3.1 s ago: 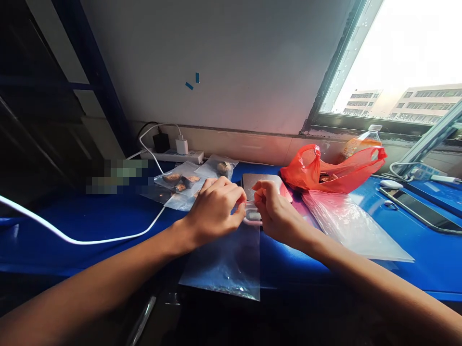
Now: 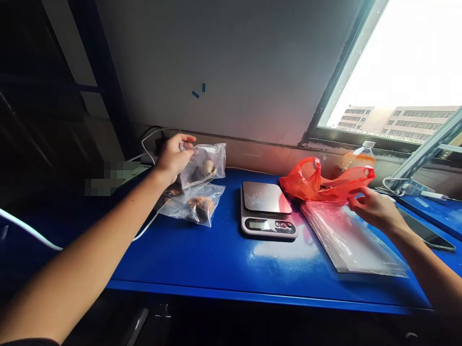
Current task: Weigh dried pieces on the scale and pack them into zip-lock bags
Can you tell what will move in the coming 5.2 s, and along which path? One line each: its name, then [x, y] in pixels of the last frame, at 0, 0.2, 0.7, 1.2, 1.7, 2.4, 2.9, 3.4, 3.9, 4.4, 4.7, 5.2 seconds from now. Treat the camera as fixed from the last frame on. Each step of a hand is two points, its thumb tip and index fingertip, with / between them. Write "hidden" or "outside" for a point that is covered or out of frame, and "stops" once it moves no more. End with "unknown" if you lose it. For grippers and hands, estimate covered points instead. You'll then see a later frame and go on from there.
clear zip-lock bag for round dried pieces: [203, 164] [205, 175] [230, 182] [233, 186] [232, 192] [226, 238] [235, 236] [234, 237] [238, 237] [248, 231] [248, 233] [251, 236]
left hand: [194, 153]/[197, 142] [188, 154]/[192, 138] [212, 155]/[212, 145] [218, 157]/[215, 150] [243, 192]/[246, 188] [248, 209]/[251, 196] [253, 221]/[257, 193] [261, 203]/[248, 187] [255, 212]/[250, 191] [265, 214]/[249, 217] [268, 215]/[255, 223] [263, 220]/[258, 226]
right hand: [351, 200]/[356, 200] [353, 180]/[360, 175] [260, 194]/[262, 186] [261, 194]/[259, 196] [260, 203]/[258, 192] [248, 212]/[258, 193] [253, 210]/[257, 192] [252, 220]/[250, 193] [252, 223]/[244, 195] [258, 212]/[261, 190] [261, 214]/[267, 200] [256, 224]/[264, 201]

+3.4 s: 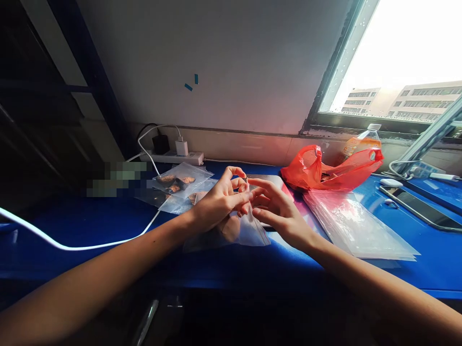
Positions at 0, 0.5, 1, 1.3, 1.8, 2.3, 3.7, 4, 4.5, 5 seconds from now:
clear zip-lock bag for round dried pieces: [232, 229] [237, 228] [246, 222] [245, 223] stops
left hand: [259, 194]/[246, 179] [254, 203]/[248, 182] [264, 204]/[248, 209] [267, 205]/[255, 214] [262, 210]/[257, 217] [260, 209]/[256, 215] [256, 207]/[252, 213] [257, 207]/[253, 215] [259, 209]/[257, 216] [258, 210]/[258, 218]
right hand: [251, 211]/[248, 184] [252, 215]/[243, 187] [257, 203]/[259, 181] [260, 205]/[265, 190] [254, 215]/[263, 192] [267, 202]/[276, 196] [263, 208]/[263, 223] stops

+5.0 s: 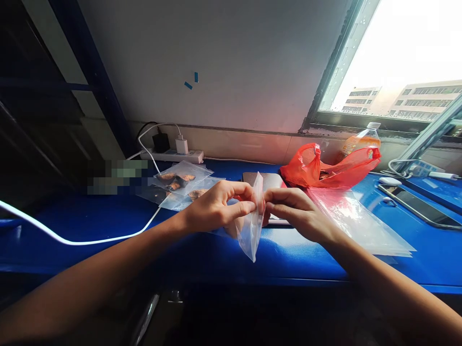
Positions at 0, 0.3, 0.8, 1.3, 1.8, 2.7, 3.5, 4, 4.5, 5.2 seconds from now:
clear zip-lock bag for round dried pieces: [245, 222] [248, 226] [248, 220] [245, 206] [248, 217] [247, 199] [244, 209] [232, 171] [244, 170] [257, 159]
left hand: [257, 206]/[257, 214] [258, 210]/[254, 215] [255, 203]/[253, 208] [246, 195]/[246, 201] [250, 207]/[248, 213] [246, 199]/[242, 203] [250, 243]/[272, 191] [246, 178]/[217, 117] unknown
right hand: [262, 205]/[262, 217] [250, 217]/[267, 219] [256, 206]/[263, 218] [267, 202]/[267, 210] [261, 210]/[270, 222] [264, 197]/[263, 193] [248, 228]/[249, 186] [263, 180]/[263, 186] [273, 178]/[270, 172] [276, 174]/[275, 164]

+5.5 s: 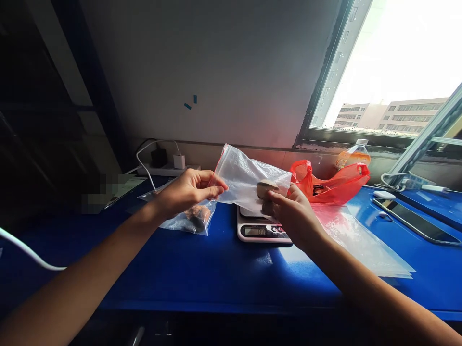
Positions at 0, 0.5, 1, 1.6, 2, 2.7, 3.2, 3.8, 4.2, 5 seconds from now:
clear zip-lock bag for round dried pieces: [252, 181] [255, 182] [256, 182] [253, 180] [262, 175] [260, 176] [238, 196] [235, 203] [232, 203] [262, 174]
left hand: [227, 193]/[227, 192] [230, 194]/[228, 194] [231, 192]/[224, 198] [227, 201]/[231, 201] [223, 194]/[229, 192] [224, 187]/[224, 187] [214, 177]/[214, 156] [211, 176]/[213, 175] [211, 175]/[210, 173] [205, 167]/[206, 163]
right hand: [268, 192]/[272, 185] [270, 190]/[272, 189] [272, 189]/[275, 189] [272, 187]/[272, 184] [280, 180]/[283, 178] [276, 185]/[277, 181] [263, 197]/[266, 194] [257, 203]/[264, 202] [256, 203]/[263, 203] [288, 188]/[288, 180]

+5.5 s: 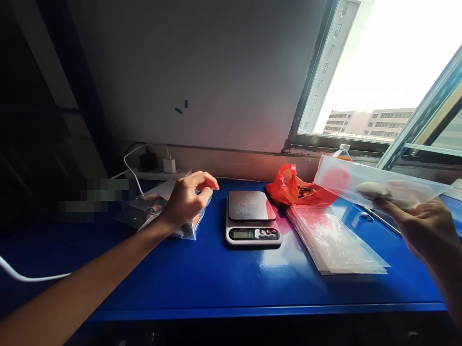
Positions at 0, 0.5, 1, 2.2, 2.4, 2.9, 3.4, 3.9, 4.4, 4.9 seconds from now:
clear zip-lock bag for round dried pieces: [274, 175] [293, 172] [308, 169] [267, 179] [251, 190] [241, 192] [241, 221] [249, 248] [242, 249] [244, 284]
left hand: [217, 187]/[220, 192] [290, 175]/[292, 160] [288, 175]/[289, 151] [225, 202]/[231, 194] [223, 201]/[221, 200] [206, 182]/[207, 182] [213, 192]/[213, 183] [224, 205]/[221, 197] [221, 206]/[219, 211] [234, 227]/[231, 232]

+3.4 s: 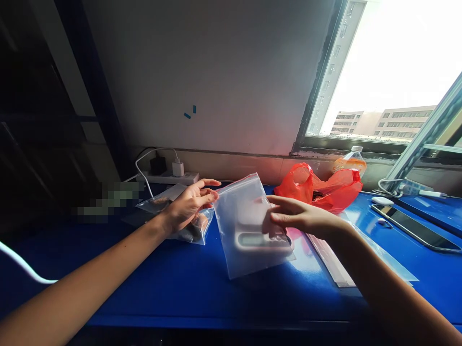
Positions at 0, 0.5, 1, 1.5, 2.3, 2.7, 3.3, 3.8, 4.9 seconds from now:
clear zip-lock bag for round dried pieces: [250, 225] [259, 254] [252, 255] [255, 292] [271, 296] [262, 287] [239, 272] [241, 251] [411, 256]
left hand: [222, 195]/[221, 186] [234, 208]/[230, 200] [230, 209]/[228, 215] [243, 231]/[241, 236] [237, 233]/[225, 245] [230, 223]/[217, 238] [212, 211]/[196, 226] [214, 205]/[203, 222] [210, 201]/[208, 202]
right hand: [268, 218]/[256, 205] [263, 198]/[266, 208] [266, 208]/[264, 202] [250, 234]/[240, 220] [244, 234]/[246, 227] [249, 223]/[253, 217] [258, 212]/[261, 203] [267, 205]/[266, 196] [368, 193]/[364, 192]

